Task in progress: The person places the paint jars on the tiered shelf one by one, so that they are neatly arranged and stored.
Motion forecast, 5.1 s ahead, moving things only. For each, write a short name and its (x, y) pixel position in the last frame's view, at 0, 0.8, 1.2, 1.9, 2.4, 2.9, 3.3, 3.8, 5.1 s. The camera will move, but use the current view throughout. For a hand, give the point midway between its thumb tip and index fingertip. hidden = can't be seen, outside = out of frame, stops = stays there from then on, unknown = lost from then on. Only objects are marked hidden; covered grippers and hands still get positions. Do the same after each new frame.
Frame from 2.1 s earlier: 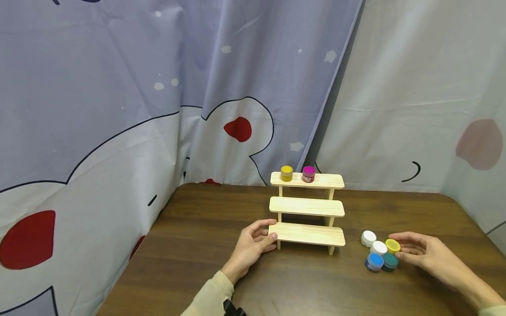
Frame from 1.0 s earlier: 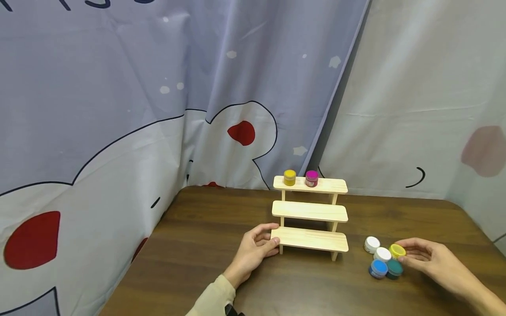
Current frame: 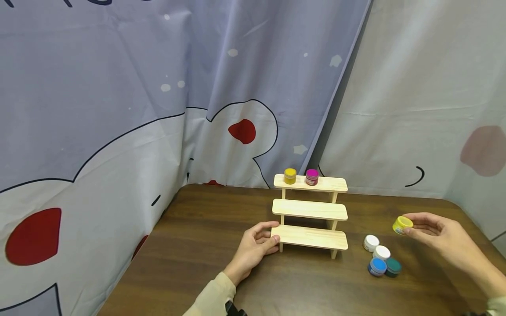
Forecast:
bright yellow paint jar: (402, 226) (404, 204) (396, 195) (378, 185) (359, 179) (345, 177) (339, 178) stops
right hand: (399, 223) (400, 202) (392, 194) (374, 185) (355, 178) (341, 176) (335, 176) (331, 177) (340, 174)

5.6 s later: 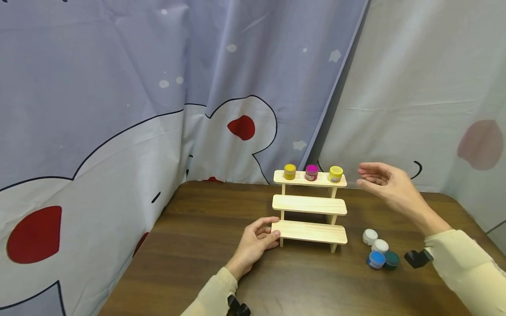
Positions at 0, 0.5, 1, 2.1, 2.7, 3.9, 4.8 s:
right hand: (353, 173) (367, 182) (378, 200) (385, 235) (384, 246) (384, 255) (385, 252)

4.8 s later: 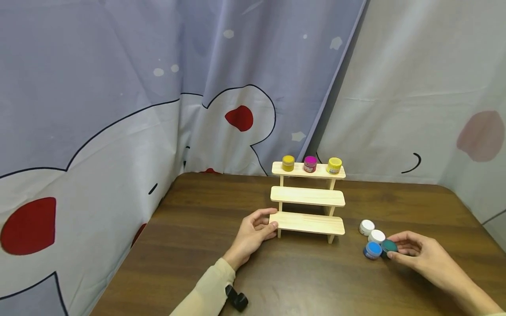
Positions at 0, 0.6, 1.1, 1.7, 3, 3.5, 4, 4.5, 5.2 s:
dark teal paint jar: (389, 249) (401, 221) (398, 199) (378, 190) (311, 187) (294, 189) (289, 191) stops
right hand: (382, 244) (396, 218) (393, 196) (373, 188) (307, 186) (291, 188) (286, 188) stops

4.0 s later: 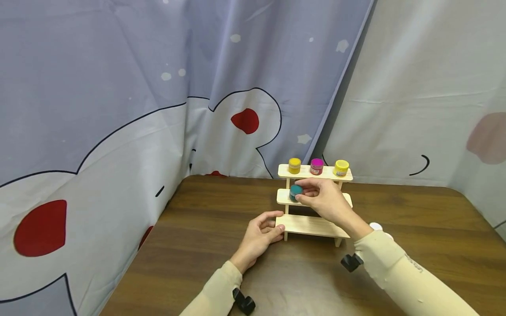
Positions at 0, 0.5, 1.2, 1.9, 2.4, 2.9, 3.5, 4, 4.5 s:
right hand: (292, 190) (291, 190) (292, 192) (293, 192) (293, 192) (308, 184) (353, 176) (380, 185) (385, 202)

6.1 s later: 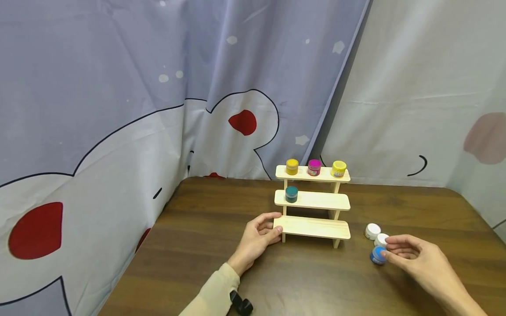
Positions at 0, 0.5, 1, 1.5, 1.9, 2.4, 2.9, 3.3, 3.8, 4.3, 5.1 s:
blue paint jar: (379, 255) (379, 255) (379, 255) (377, 255) (381, 247) (389, 225) (383, 211) (371, 202) (348, 195) (329, 192) (315, 194)
right hand: (378, 246) (375, 252) (375, 254) (373, 254) (376, 245) (383, 224) (377, 209) (365, 201) (343, 193) (325, 191) (311, 192)

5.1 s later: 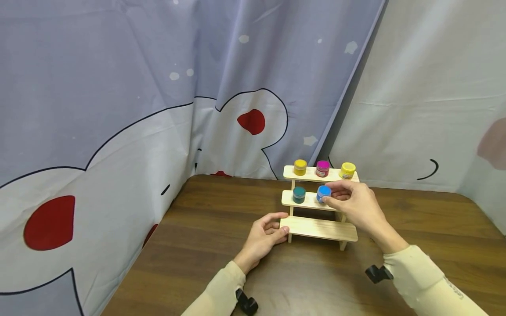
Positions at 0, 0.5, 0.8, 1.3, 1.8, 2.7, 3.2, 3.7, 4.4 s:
right hand: (319, 193) (317, 194) (317, 193) (318, 191) (324, 189) (367, 191) (386, 199) (390, 216) (387, 233)

